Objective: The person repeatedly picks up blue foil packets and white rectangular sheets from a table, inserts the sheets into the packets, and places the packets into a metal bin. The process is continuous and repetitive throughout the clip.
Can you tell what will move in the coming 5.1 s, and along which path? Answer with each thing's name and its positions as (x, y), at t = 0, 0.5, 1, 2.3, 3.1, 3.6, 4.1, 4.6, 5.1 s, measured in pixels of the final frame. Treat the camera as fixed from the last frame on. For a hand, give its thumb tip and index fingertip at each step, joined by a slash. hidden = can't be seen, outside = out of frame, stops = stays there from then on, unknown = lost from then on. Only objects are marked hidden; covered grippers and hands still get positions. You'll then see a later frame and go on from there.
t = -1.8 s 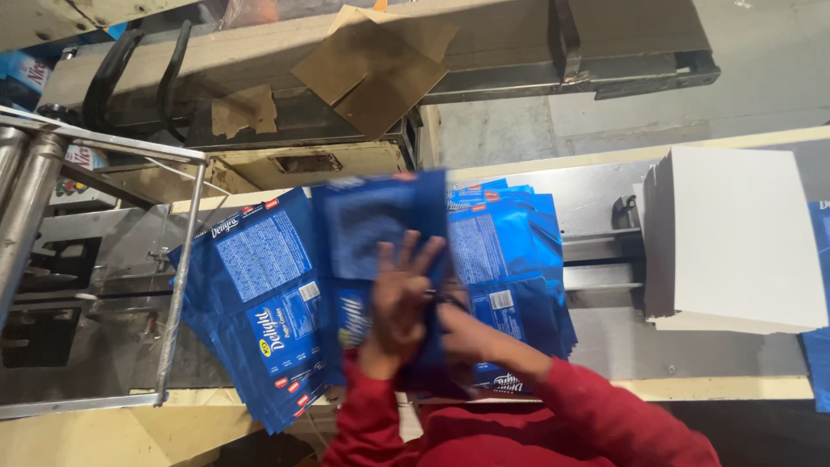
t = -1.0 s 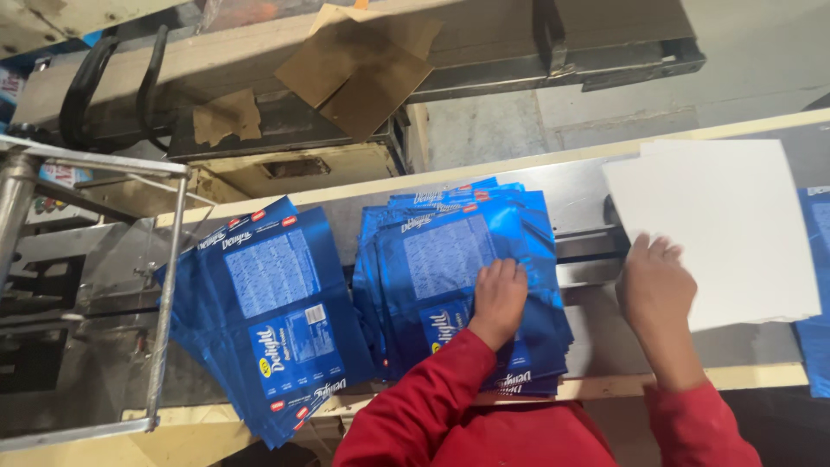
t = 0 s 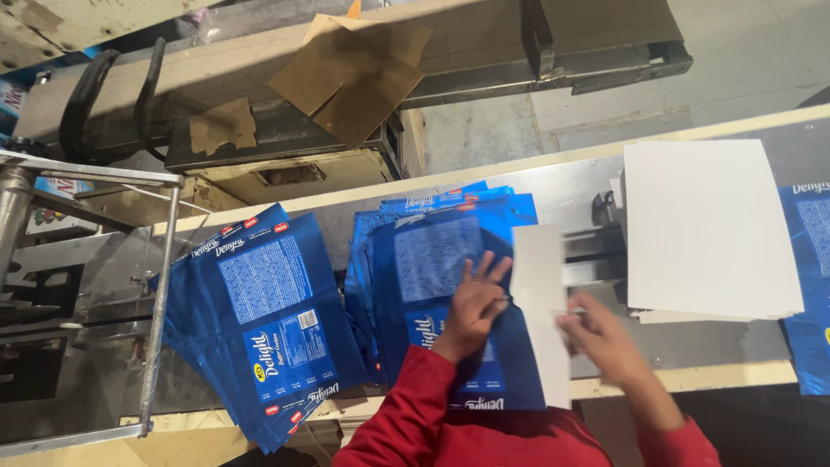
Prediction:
blue foil packet: (454, 305) (352, 314) (273, 325) (274, 320) (274, 320) hidden hidden hidden hidden
blue foil packet: hidden (460, 300) (460, 300) (447, 299) (433, 299) (249, 327) (269, 319) stops
white rectangular sheet: (709, 227) (709, 227) (696, 231) (774, 231) hidden hidden hidden hidden hidden
white rectangular sheet: hidden hidden hidden (688, 229) (688, 229) (694, 217) (691, 245) (687, 274) (660, 247)
left hand: (505, 303)/(501, 303) (254, 328)/(244, 317) (330, 282)/(326, 267) (487, 285)/(485, 285) (434, 302)/(442, 294) (284, 289)/(281, 275) (431, 271)/(429, 254) (493, 278)/(494, 273) (477, 281)/(476, 282)
right hand: (559, 318)/(561, 315) (488, 309)/(467, 274) (615, 242)/(672, 208) (746, 303)/(752, 298) (486, 319)/(468, 281) (642, 253)/(682, 210) unknown

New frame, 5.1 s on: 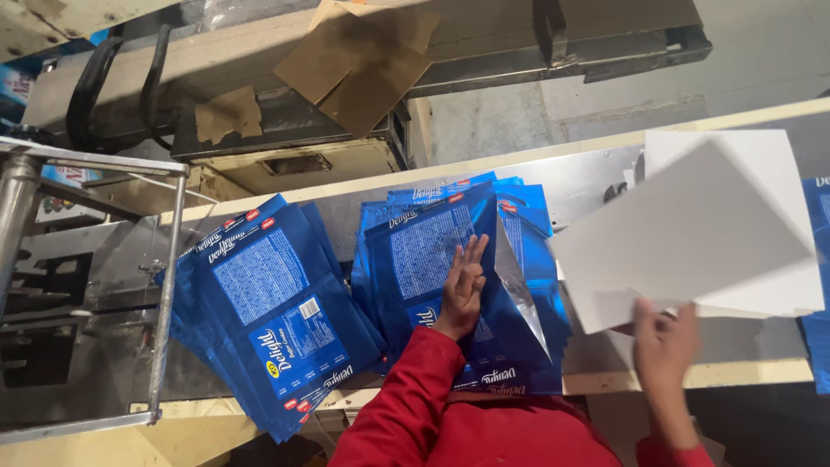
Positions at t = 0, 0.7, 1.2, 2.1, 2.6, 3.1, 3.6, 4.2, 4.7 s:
blue foil packet: (447, 292) (441, 288) (276, 309) stops
blue foil packet: hidden (516, 324) (516, 324) (468, 294) (458, 291) (449, 296) (446, 293) (450, 291) (499, 303)
white rectangular sheet: (759, 182) (759, 182) (726, 221) (721, 259) (638, 263) (693, 260) (680, 259) (600, 283) hidden
left hand: (485, 273)/(484, 274) (379, 285)/(384, 285) (309, 269)/(308, 253) (523, 288)/(523, 280) (501, 273)/(507, 257) (511, 282)/(507, 261) (510, 280)/(505, 265) (487, 274)/(492, 262) (530, 317)/(533, 312)
right hand: (629, 301)/(648, 303) (567, 281)/(562, 256) (666, 233)/(700, 213) (718, 334)/(742, 335) (628, 320)/(644, 324) (646, 322)/(667, 324) (639, 322)/(659, 322) (604, 328)/(621, 326) (520, 324)/(519, 305)

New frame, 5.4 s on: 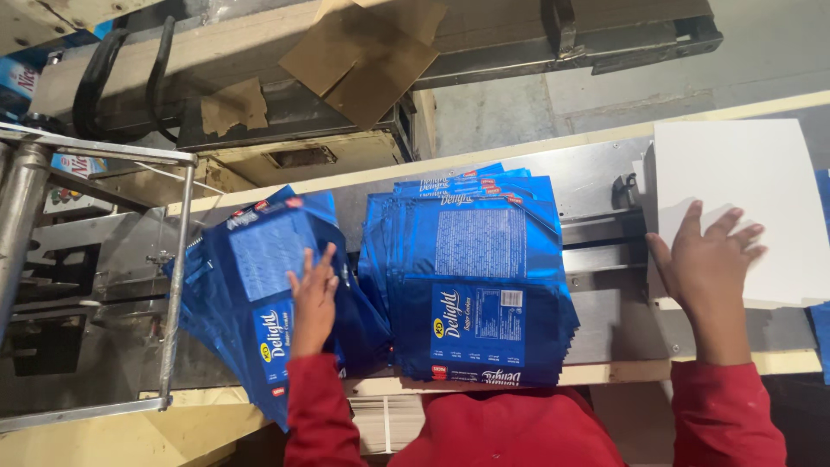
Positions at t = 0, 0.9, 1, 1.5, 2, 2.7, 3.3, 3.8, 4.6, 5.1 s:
blue foil packet: (480, 285) (463, 275) (463, 272) (460, 267) (474, 274) (287, 297) stops
blue foil packet: hidden hidden hidden hidden hidden (474, 277) (464, 282) (454, 284) (452, 305) (463, 314)
white rectangular sheet: (739, 211) outside (824, 234) (648, 257) hidden hidden hidden hidden hidden hidden
white rectangular sheet: hidden (774, 208) (774, 208) (774, 208) (774, 208) (745, 198) (692, 244) (621, 244) (581, 311) (560, 296)
left hand: (337, 272)/(334, 244) (519, 264)/(518, 251) (523, 263)/(523, 254) (501, 262)/(500, 257) (453, 275)/(460, 247) (343, 260)/(342, 251) (523, 269)/(527, 265) (497, 266)/(499, 262) (509, 286)/(510, 285) (513, 311)/(521, 309)
right hand: (653, 236)/(705, 206) (824, 307)/outside (819, 323)/outside (636, 318)/(649, 311) (549, 313)/(537, 290) (735, 247)/(749, 225) (705, 309)/(719, 297) (618, 302)/(631, 295) (601, 343)/(605, 336) (587, 329)/(589, 318)

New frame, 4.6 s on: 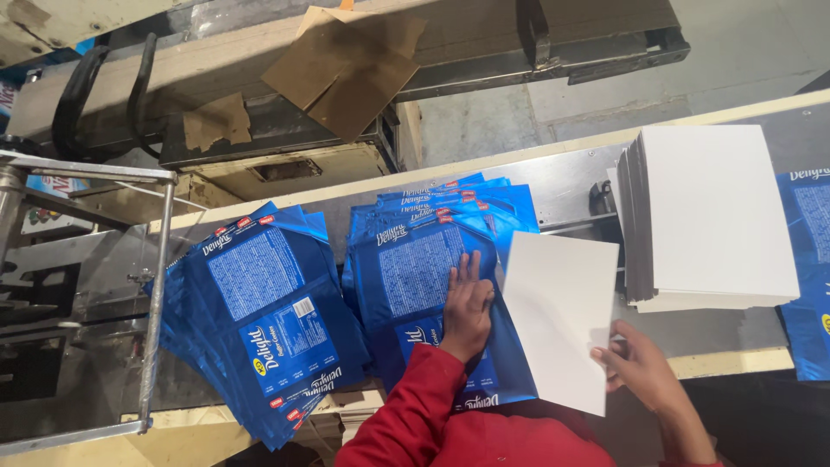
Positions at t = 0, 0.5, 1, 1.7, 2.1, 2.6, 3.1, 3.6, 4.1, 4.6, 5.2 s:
blue foil packet: (438, 314) (449, 323) (418, 311) (417, 317) (423, 319) (450, 303) (198, 294) (263, 309) stops
white rectangular sheet: (558, 318) (537, 304) (553, 280) (565, 341) (517, 294) hidden hidden hidden hidden hidden hidden
white rectangular sheet: (717, 210) (717, 210) (717, 210) (717, 210) (717, 210) (717, 210) (695, 220) (724, 228) (604, 313) (628, 314) (595, 299)
left hand: (493, 294)/(495, 293) (497, 319)/(505, 316) (479, 303)/(481, 307) (447, 295)/(451, 298) (459, 300)/(464, 299) (465, 291)/(469, 290) (265, 285)/(275, 287) (360, 272)/(358, 264) (497, 291)/(494, 276) (497, 288)/(500, 265) (503, 290)/(505, 272)
right hand: (585, 347)/(589, 340) (571, 334)/(573, 322) (569, 324)/(569, 314) (609, 309)/(602, 297) (551, 274)/(545, 266) (520, 316)/(507, 293) (639, 248)/(700, 207) (697, 251)/(726, 223) (651, 328)/(656, 311) (672, 332)/(671, 319) (621, 324)/(631, 310)

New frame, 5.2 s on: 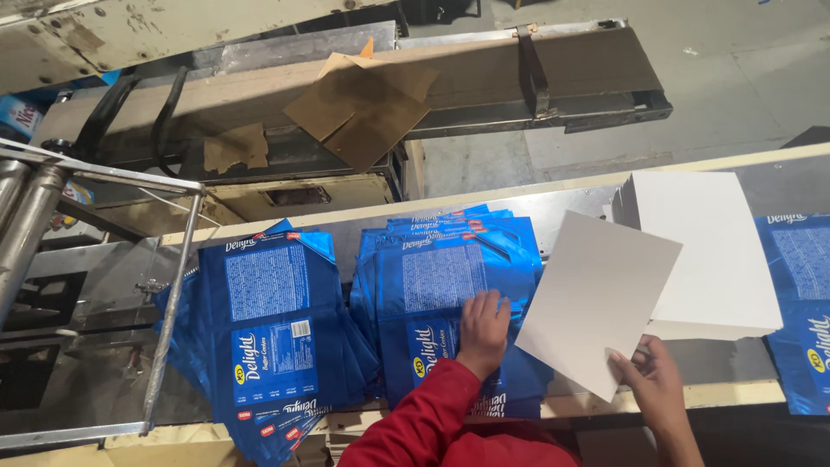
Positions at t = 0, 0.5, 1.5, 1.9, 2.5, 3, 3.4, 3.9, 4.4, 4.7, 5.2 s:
blue foil packet: (447, 315) (443, 316) (427, 324) (434, 328) (440, 333) (442, 319) (413, 309) (276, 323) (280, 311) stops
blue foil packet: hidden hidden hidden hidden hidden hidden (508, 344) (508, 344) (461, 315) (445, 311) (431, 320)
white rectangular sheet: (599, 302) (670, 287) (543, 342) (544, 328) (549, 349) (499, 315) hidden hidden hidden hidden hidden
white rectangular sheet: (709, 249) (709, 249) (709, 249) (709, 249) (709, 249) (709, 249) (709, 249) (705, 248) (759, 232) (703, 271) (537, 334)
left hand: (504, 317)/(507, 299) (496, 309)/(496, 301) (472, 306)/(474, 307) (472, 324)/(468, 295) (479, 326)/(479, 325) (480, 319)/(481, 322) (325, 316)/(334, 290) (341, 292)/(338, 266) (520, 318)/(523, 301) (489, 301)/(486, 298) (469, 307)/(470, 306)
right hand: (618, 355)/(628, 341) (636, 349)/(657, 345) (570, 385)/(565, 365) (575, 368)/(574, 351) (598, 344)/(590, 334) (515, 359)/(500, 351) (605, 287)/(599, 277) (628, 262)/(676, 226) (759, 310)/(769, 294) (706, 349)/(719, 347) (574, 370)/(564, 352)

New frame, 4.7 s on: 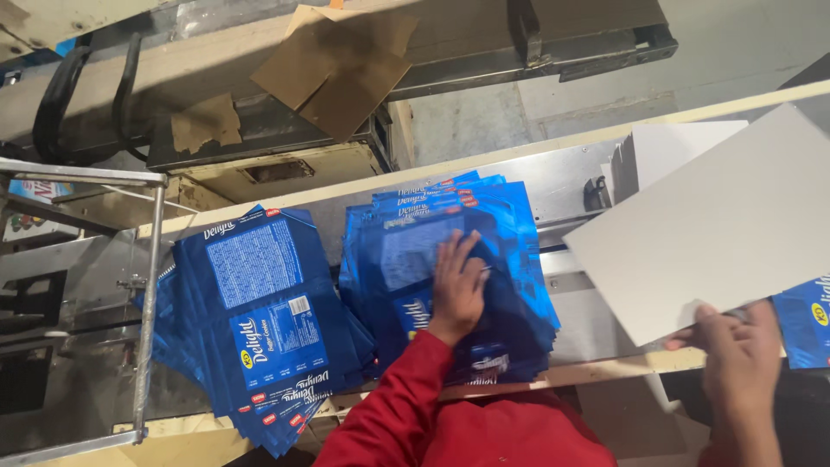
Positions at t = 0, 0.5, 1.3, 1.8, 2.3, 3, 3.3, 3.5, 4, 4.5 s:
blue foil packet: (438, 288) (425, 297) (436, 304) (453, 319) (446, 307) (259, 319) stops
blue foil packet: hidden hidden hidden hidden hidden (434, 305) (431, 303) (429, 304) (420, 303) (445, 318)
white rectangular sheet: (707, 227) (535, 301) (539, 309) (483, 293) (422, 276) hidden hidden hidden hidden hidden
white rectangular sheet: (674, 145) (674, 145) (674, 145) (674, 145) (674, 145) (716, 200) (733, 195) (663, 241) (558, 269) (521, 318)
left hand: (484, 274)/(481, 271) (463, 281)/(465, 280) (487, 301)/(488, 301) (501, 317)/(497, 319) (393, 296)/(390, 291) (318, 278)/(317, 265) (494, 288)/(484, 269) (499, 288)/(498, 279) (474, 286)/(470, 290) (508, 316)/(512, 311)
right hand: (709, 311)/(722, 308) (573, 338)/(563, 320) (568, 330)/(552, 309) (526, 333)/(510, 321) (528, 315)/(513, 294) (658, 222)/(690, 201) (762, 275)/(761, 279) (676, 302)/(694, 299) (574, 316)/(580, 305) (526, 323)/(522, 311)

